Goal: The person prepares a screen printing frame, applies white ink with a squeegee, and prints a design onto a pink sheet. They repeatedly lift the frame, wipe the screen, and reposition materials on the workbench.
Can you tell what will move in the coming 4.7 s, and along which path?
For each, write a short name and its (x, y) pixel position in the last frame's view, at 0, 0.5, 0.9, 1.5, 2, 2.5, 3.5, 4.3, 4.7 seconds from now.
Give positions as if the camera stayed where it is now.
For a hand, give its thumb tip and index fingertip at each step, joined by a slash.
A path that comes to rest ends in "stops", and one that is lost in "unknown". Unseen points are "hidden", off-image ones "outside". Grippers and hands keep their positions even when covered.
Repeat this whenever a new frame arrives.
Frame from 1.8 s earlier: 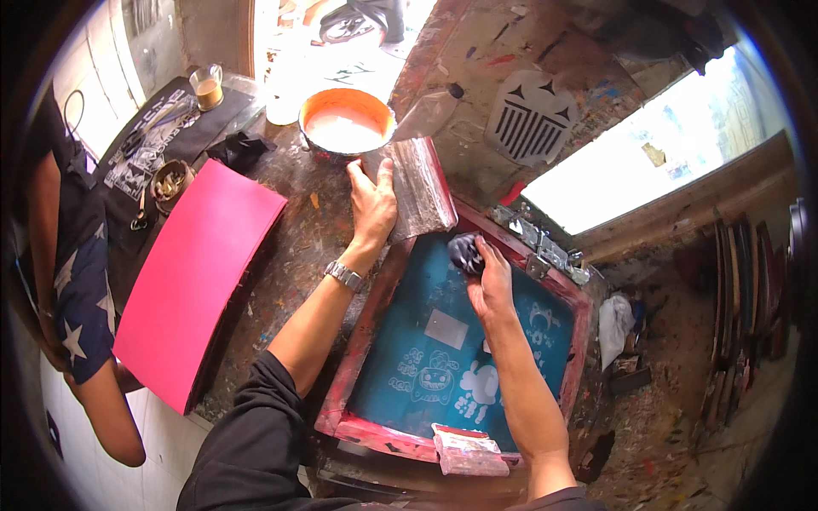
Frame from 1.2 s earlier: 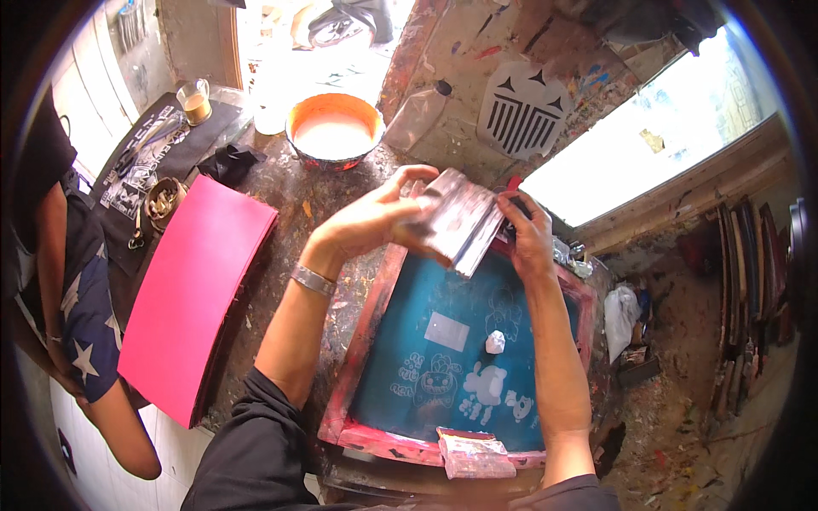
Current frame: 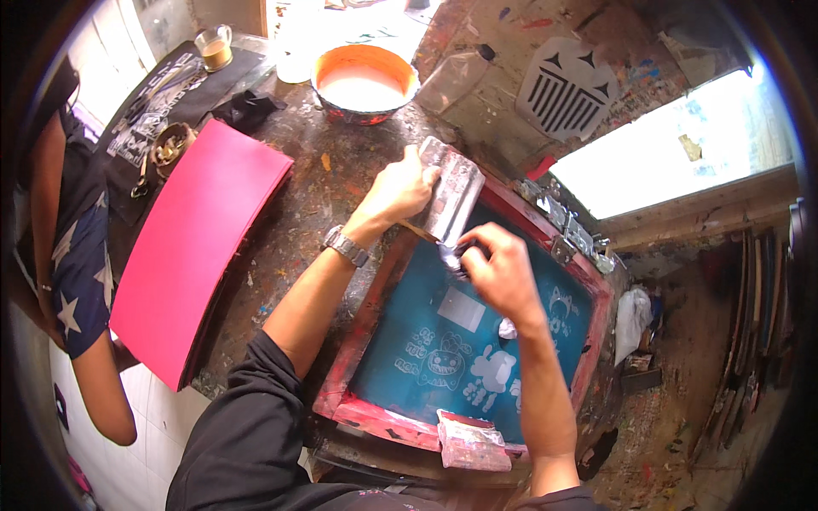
wide wooden squeegee: (446, 192) (447, 194) (453, 192) (452, 190) (456, 193) (436, 187) (382, 192) (540, 421) (550, 417)
small dark wet rag: (454, 258) (508, 173) (473, 185) (453, 227) (482, 182) (415, 66) hidden hidden hidden
black cloth: (598, 452) (598, 452) (598, 452) (598, 452) (598, 452) (598, 452) (587, 430) (563, 421) (554, 434)
left hand: (440, 169)/(414, 156) (440, 170)/(414, 163) (443, 169)/(417, 160) (441, 169)/(415, 160) (447, 170)/(421, 161) (432, 177)/(430, 164) (396, 174)/(380, 130) (551, 413)/(543, 396) (554, 414)/(547, 397)
right hand: (471, 249)/(464, 238) (514, 149)/(509, 140) (461, 205)/(474, 193) (458, 243)/(460, 220) (484, 190)/(484, 183) (380, 78)/(382, 64) (576, 439)/(596, 426) (572, 415)/(579, 415) (555, 435)/(561, 430)

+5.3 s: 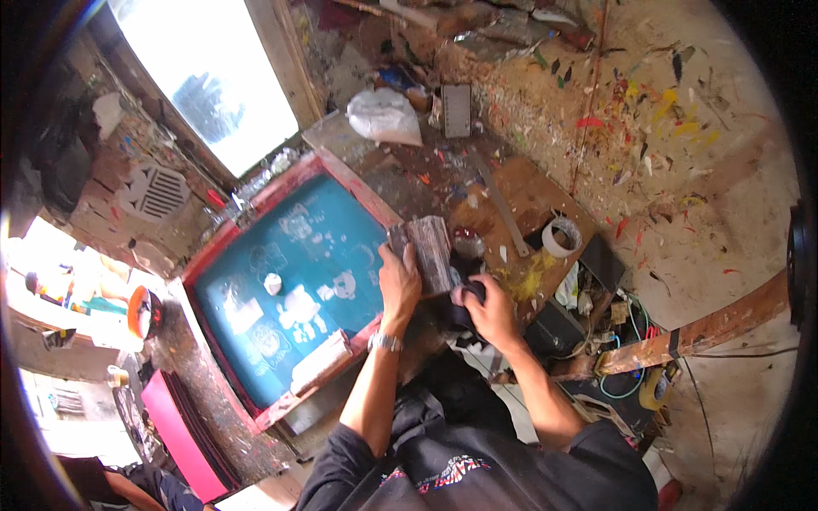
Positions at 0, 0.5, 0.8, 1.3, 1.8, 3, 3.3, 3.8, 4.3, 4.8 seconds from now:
wide wooden squeegee: (424, 255) (420, 279) (410, 273) (419, 200) outside hidden hidden hidden hidden hidden
black cloth: (465, 304) (441, 252) (493, 221) (478, 252) (508, 267) (543, 211) (554, 178) (525, 193) stops
white plastic ink bag: (383, 116) (383, 116) (383, 116) (383, 116) (383, 116) (383, 116) (383, 116) (380, 120) (377, 114) (308, 311)
left hand: (408, 248)/(388, 246) (398, 260)/(373, 245) (386, 256)/(359, 236) (381, 186)/(350, 167) outside (550, 231)/(520, 184) (433, 351)/(372, 304) (256, 419)/(247, 417) (249, 397)/(218, 395) (311, 303)/(321, 265)
right hand: (470, 283)/(473, 272) (454, 231)/(444, 233) (500, 215)/(474, 206) (446, 248)/(441, 228) (493, 257)/(488, 247) (564, 213)/(536, 207) (567, 175)/(572, 171) (382, 112)/(387, 89) (387, 82)/(394, 68) (263, 266)/(273, 269)

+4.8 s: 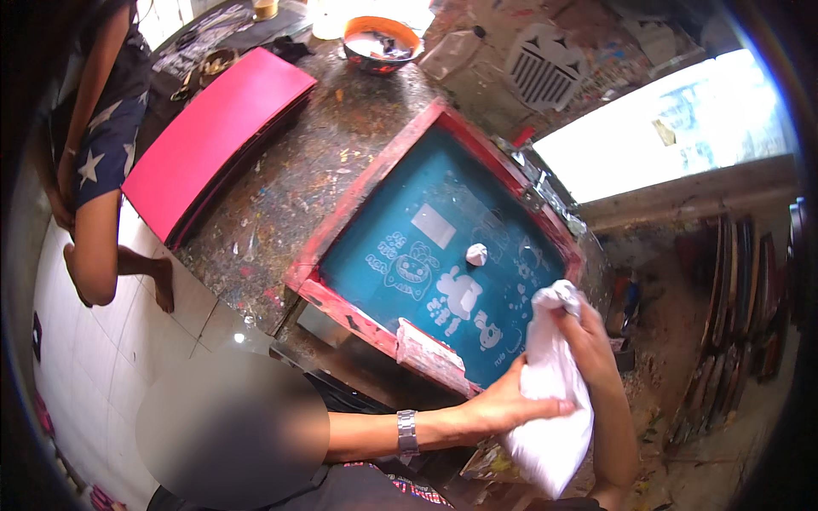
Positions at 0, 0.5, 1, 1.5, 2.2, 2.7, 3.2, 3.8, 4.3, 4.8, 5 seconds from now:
white plastic ink bag: (552, 396) (531, 320) (533, 308) (554, 344) (604, 290) stops
small ink-stained squeegee: (431, 358) (431, 358) (431, 358) (431, 358) (431, 358) (449, 323) (467, 287) (452, 324) (465, 287) (448, 324) (496, 250)
red screen printing frame with blue mesh: (441, 249) (441, 249) (441, 249) (441, 249) (441, 249) (441, 249) (441, 249) (441, 249) (459, 259) stops
left hand: (566, 405)/(551, 354) (520, 311)/(524, 320) (529, 297)/(539, 317) (534, 327)/(550, 339) (651, 380)/(698, 353) (640, 300)/(675, 265) (340, 324)/(348, 273) (330, 309)/(330, 278) (323, 310)/(326, 277) (326, 323)/(327, 290) (329, 321)/(328, 284)
right hand: (557, 306)/(544, 303) (484, 263)/(476, 282) (490, 262)/(489, 283) (527, 293)/(517, 307) (649, 287)/(649, 299) (593, 328)/(598, 324) (469, 296)/(481, 286) (467, 333)/(468, 310) (468, 294)/(469, 292) (457, 326)/(462, 312) (493, 261)/(497, 254)

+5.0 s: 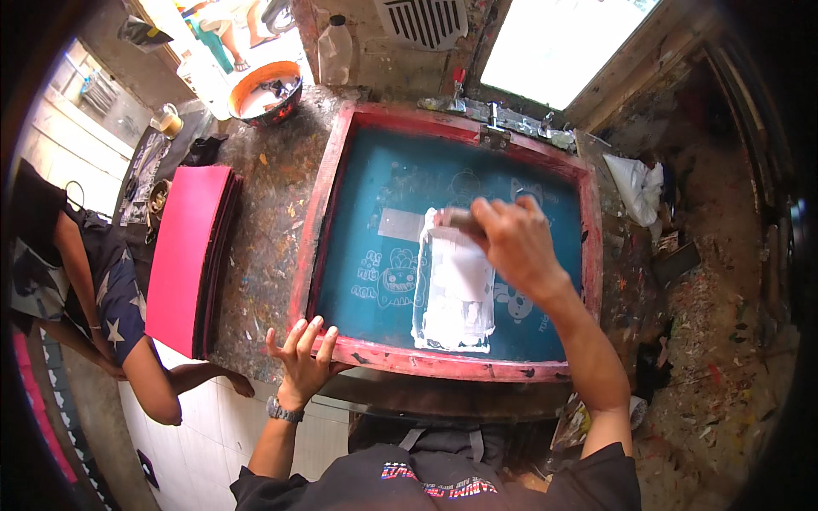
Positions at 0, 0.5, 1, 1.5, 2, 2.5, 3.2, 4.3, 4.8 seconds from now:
small ink-stained squeegee: (464, 222) (454, 337) (452, 322) (453, 338) (452, 343) (462, 219) (451, 308) (638, 320) (622, 288)
red screen printing frame with blue mesh: (451, 243) (451, 243) (451, 243) (451, 243) (451, 243) (452, 245) (456, 242) (506, 64) (490, 29)
left hand: (354, 360)/(332, 331) (356, 361)/(331, 326) (355, 364)/(330, 329) (354, 358)/(328, 324) (351, 363)/(319, 328) (349, 354)/(318, 325) (339, 345)/(309, 315) outside outside
right hand: (472, 233)/(473, 223) (466, 333)/(462, 324) (462, 321)/(461, 318) (466, 342)/(461, 330) (468, 346)/(461, 331) (471, 226)/(472, 220) (457, 308)/(456, 297) (636, 345)/(636, 338) (620, 303)/(613, 297)

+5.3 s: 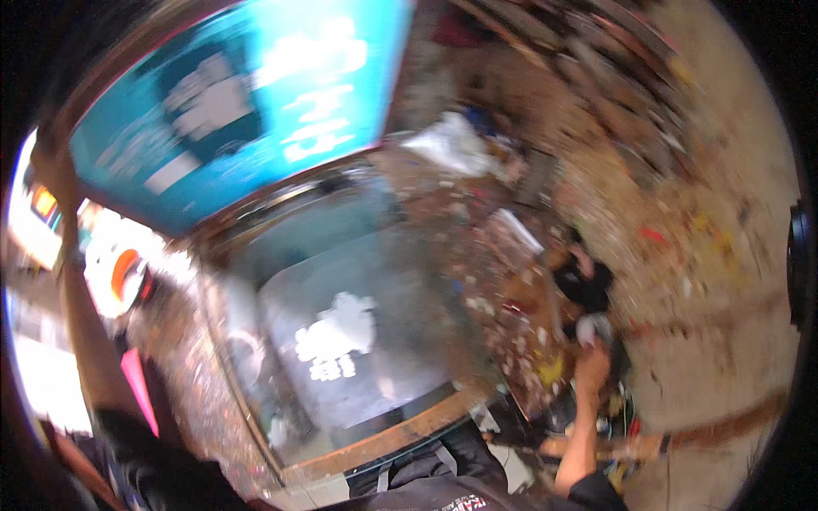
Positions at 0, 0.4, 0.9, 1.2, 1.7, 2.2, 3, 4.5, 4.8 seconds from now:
red screen printing frame with blue mesh: (235, 112) (232, 104) (244, 99) (239, 136) (253, 150) stops
roll of tape: (593, 331) (299, 236) (283, 205) stops
pink sheet: (138, 387) (138, 387) (138, 387) (138, 387) (138, 387) (144, 433) (287, 405) stops
metal ruler: hidden hidden hidden hidden hidden hidden (550, 291) (526, 380) (472, 396)
right hand: (575, 339)/(584, 336) (320, 248)/(301, 228) (289, 213)/(273, 199) (303, 248)/(297, 218) (508, 347)/(503, 336) (516, 346)/(516, 333) (550, 323)/(559, 316) (498, 408)/(495, 403) (576, 348)/(579, 343)

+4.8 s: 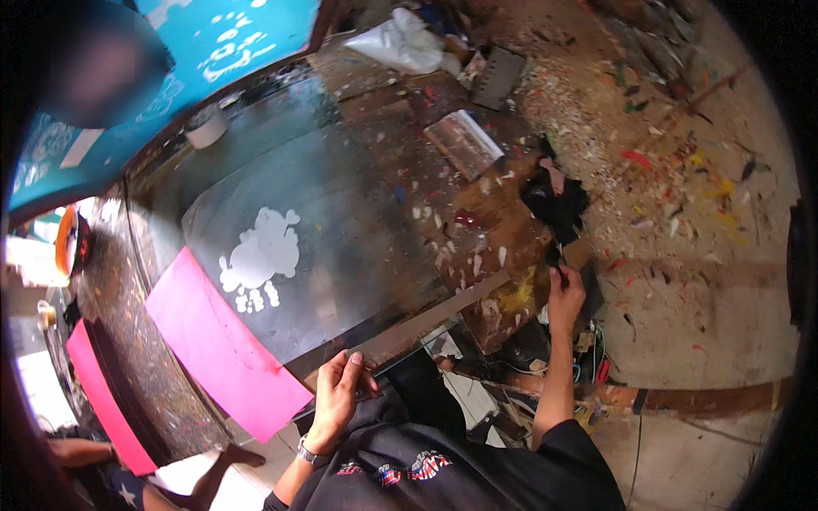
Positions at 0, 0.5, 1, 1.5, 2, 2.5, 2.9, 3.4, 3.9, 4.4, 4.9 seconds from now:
pink sheet: (224, 345) (224, 345) (224, 345) (224, 345) (231, 340) (258, 284) (261, 273) (254, 281) (252, 274) stops
metal ruler: (422, 324) (417, 324) (416, 324) (423, 307) (431, 289) (438, 270) (419, 284) (403, 249) (418, 240) stops
small black fabric scrap: (553, 258) (501, 274) (546, 250) (546, 250) (546, 250) (546, 250) (546, 250) (546, 250) hidden hidden hidden
left hand: (358, 352)/(372, 366) (356, 355)/(369, 369) (345, 359)/(361, 369) (355, 371)/(357, 381) (250, 381)/(221, 354) (252, 349)/(227, 311) (250, 341)/(228, 303) (248, 349)/(221, 311) (245, 352)/(219, 313) (244, 356)/(217, 315) (242, 349)/(218, 308)
right hand: (546, 273)/(550, 268) (508, 297)/(503, 267) (579, 261)/(582, 252) (561, 257)/(570, 244) (447, 262)/(435, 284) (464, 272)/(460, 264) (448, 259)/(442, 241) (430, 243)/(424, 236) (491, 168)/(496, 159) (490, 110)/(504, 87) (489, 115)/(518, 90)

